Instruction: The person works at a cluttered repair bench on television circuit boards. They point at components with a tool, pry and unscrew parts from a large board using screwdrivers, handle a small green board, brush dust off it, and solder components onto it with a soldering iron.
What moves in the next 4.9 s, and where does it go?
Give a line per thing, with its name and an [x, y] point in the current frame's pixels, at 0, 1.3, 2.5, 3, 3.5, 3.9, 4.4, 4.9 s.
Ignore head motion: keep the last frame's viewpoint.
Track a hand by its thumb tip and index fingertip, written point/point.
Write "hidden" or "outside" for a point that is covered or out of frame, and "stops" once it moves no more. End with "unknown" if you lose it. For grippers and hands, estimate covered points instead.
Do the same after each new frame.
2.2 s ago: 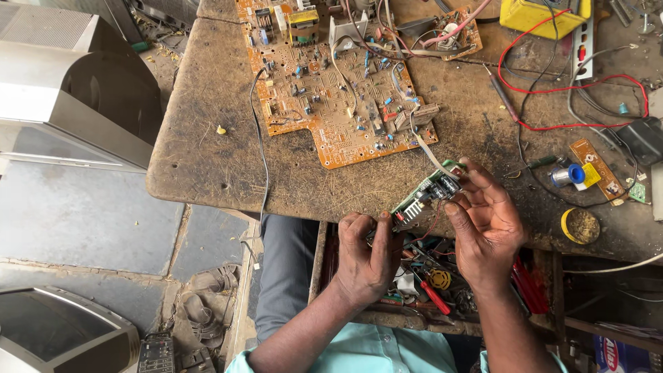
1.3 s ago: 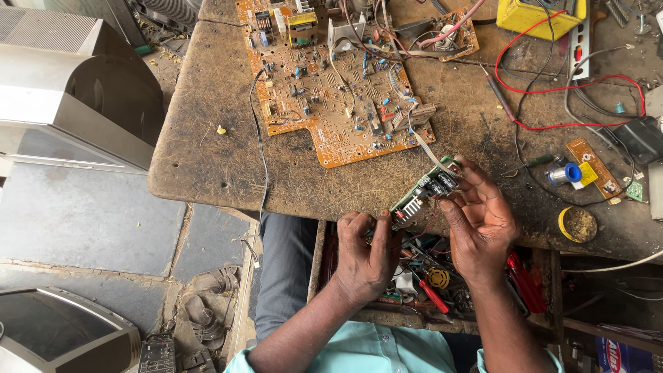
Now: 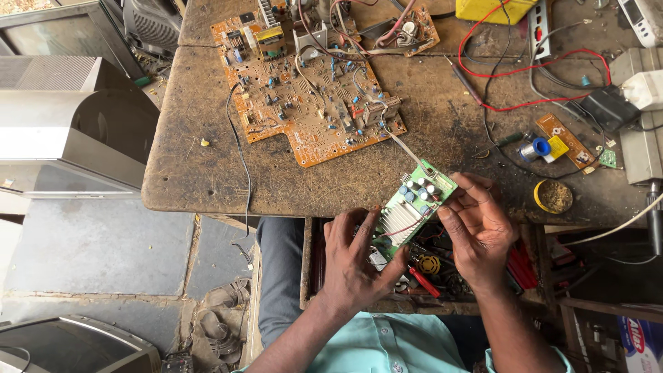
small green circuit board: [413, 208] [347, 189] [352, 186] [354, 184] [352, 188] stops
wire cutters with blue and red handles: hidden hidden [446, 302] [459, 244] [435, 208] [432, 206] [430, 203] [437, 206]
left hand: [403, 252]/[378, 206] [319, 226]/[314, 171] [417, 289]/[427, 259] [387, 199]/[395, 167] [389, 179]/[394, 166] [388, 178]/[391, 167] [384, 178]/[390, 166] [381, 176]/[385, 166]
right hand: [443, 209]/[454, 179] [461, 275]/[455, 258] [440, 319]/[451, 295] [446, 249]/[460, 218] [442, 223]/[438, 188] [439, 225]/[436, 188] [444, 218]/[436, 188] [441, 227]/[441, 184]

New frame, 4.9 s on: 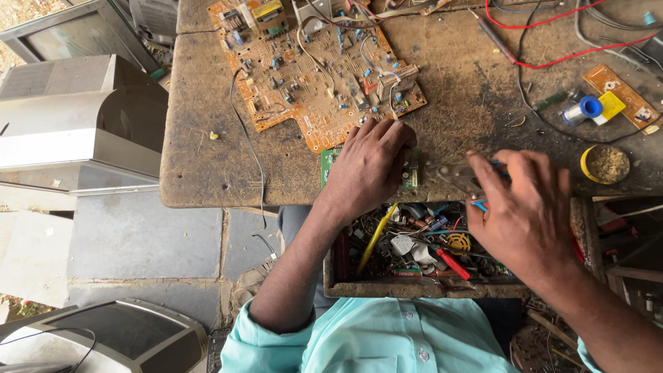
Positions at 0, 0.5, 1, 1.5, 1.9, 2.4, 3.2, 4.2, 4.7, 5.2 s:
small green circuit board: [370, 170] [369, 171] [368, 170] [367, 166] [367, 167] [367, 166] [367, 167] [366, 166] [366, 167] [382, 162]
wire cutters with blue and red handles: [466, 182] [457, 183] [452, 179] [454, 178] [455, 185] [451, 181] [448, 177] [448, 179] [446, 176] [460, 255]
left hand: [402, 155]/[406, 143] [402, 154]/[403, 145] [403, 154]/[401, 147] [401, 148]/[400, 140] [399, 149]/[399, 139] [401, 147]/[399, 140] [397, 148]/[398, 139] [395, 148]/[397, 139] [397, 150]/[398, 141] [390, 128]/[367, 79]
right hand: [471, 205]/[471, 158] [463, 206]/[461, 163] [470, 194]/[463, 160] [462, 194]/[462, 158] [454, 206]/[457, 162] [452, 206]/[455, 160] [457, 192]/[453, 159] [452, 198]/[452, 158] [453, 192]/[450, 158] [450, 259]/[459, 224]

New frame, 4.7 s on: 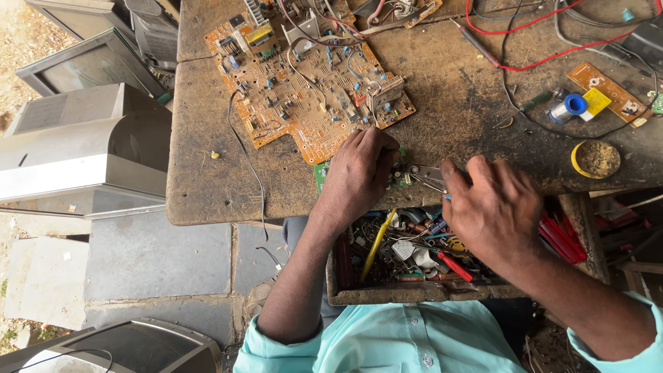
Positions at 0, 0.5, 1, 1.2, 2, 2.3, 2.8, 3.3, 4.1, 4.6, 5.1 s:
small green circuit board: [363, 175] [378, 170] [376, 169] [373, 170] [284, 186] [297, 226] [384, 232] [421, 192] [458, 234] [444, 242] [392, 214]
wire cutters with blue and red handles: [437, 179] [459, 256] [470, 255] [478, 266] stops
large orange circuit board: [309, 85] [309, 85] [309, 85] [309, 85] [309, 85] [302, 82] [293, 54] [297, 71] stops
left hand: [391, 157]/[392, 149] [383, 137]/[357, 92] [411, 201]/[369, 139] [391, 197]/[372, 146] [284, 211]/[247, 176] [267, 239]/[289, 218] [351, 235]/[377, 199] [432, 229]/[414, 181] [449, 230]/[456, 196] [420, 226]/[442, 200] [376, 200]/[396, 167]
right hand: [451, 196]/[445, 162] [453, 262]/[459, 227] [455, 253]/[475, 224] [452, 257]/[472, 221] [438, 173]/[449, 136] [388, 102]/[397, 77] [375, 68]/[380, 35] [472, 198]/[465, 162] [482, 210]/[494, 182] [476, 218]/[488, 187] outside

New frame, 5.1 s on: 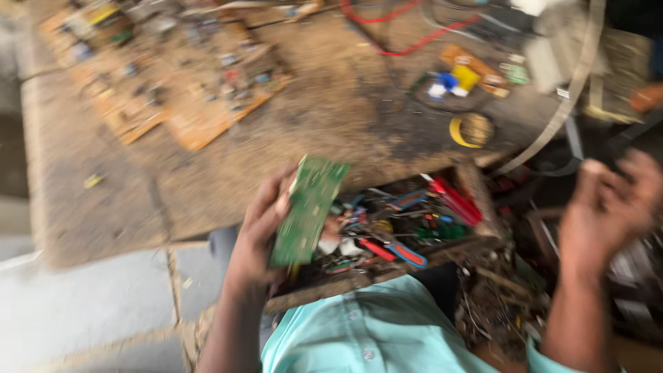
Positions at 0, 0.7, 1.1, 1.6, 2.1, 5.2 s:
small green circuit board: [309, 210] [318, 128] [313, 106] [306, 105] [309, 103] [303, 158]
left hand: [285, 199]/[305, 161] [304, 112]/[325, 90] [293, 80]/[323, 67] [287, 73]/[325, 67] [290, 77]/[322, 77] unknown
right hand: [588, 172]/[624, 161] [425, 224]/[430, 204] [377, 279]/[391, 256] outside outside outside/[276, 349]

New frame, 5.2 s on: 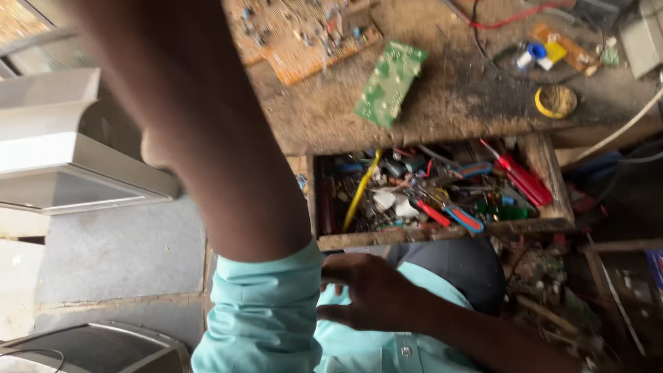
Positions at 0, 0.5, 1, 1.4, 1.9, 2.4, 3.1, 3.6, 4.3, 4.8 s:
flat paintbrush with pale bristles: hidden hidden hidden hidden hidden [467, 139] [460, 142] [519, 134] [373, 77] [433, 18]
right hand: [317, 314]/[317, 287] [313, 352]/[301, 338] [462, 229]/[461, 220] [493, 207]/[505, 190] [464, 177]/[480, 172] [521, 174]/[514, 161] [530, 183]/[514, 164] [562, 175]/[568, 169] [470, 133]/[458, 134] [496, 91]/[491, 71]

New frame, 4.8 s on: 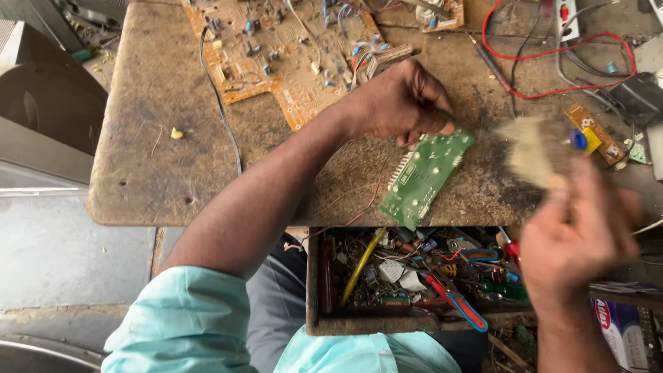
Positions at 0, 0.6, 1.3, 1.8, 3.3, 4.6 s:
small green circuit board: [427, 178] [423, 174] [429, 171] [436, 167] [503, 126] [467, 137]
flat paintbrush with pale bristles: [554, 155] [540, 154] [499, 281] [552, 257] stops
left hand: [450, 132]/[448, 132] [447, 129]/[451, 125] [443, 127]/[450, 120] [441, 117]/[443, 117] [467, 142]/[489, 103] [446, 117]/[457, 109]
right hand: [541, 188]/[543, 168] [543, 185]/[547, 191] [492, 308]/[503, 303] [457, 247]/[503, 210] [434, 175]/[501, 123] [551, 204]/[589, 185]

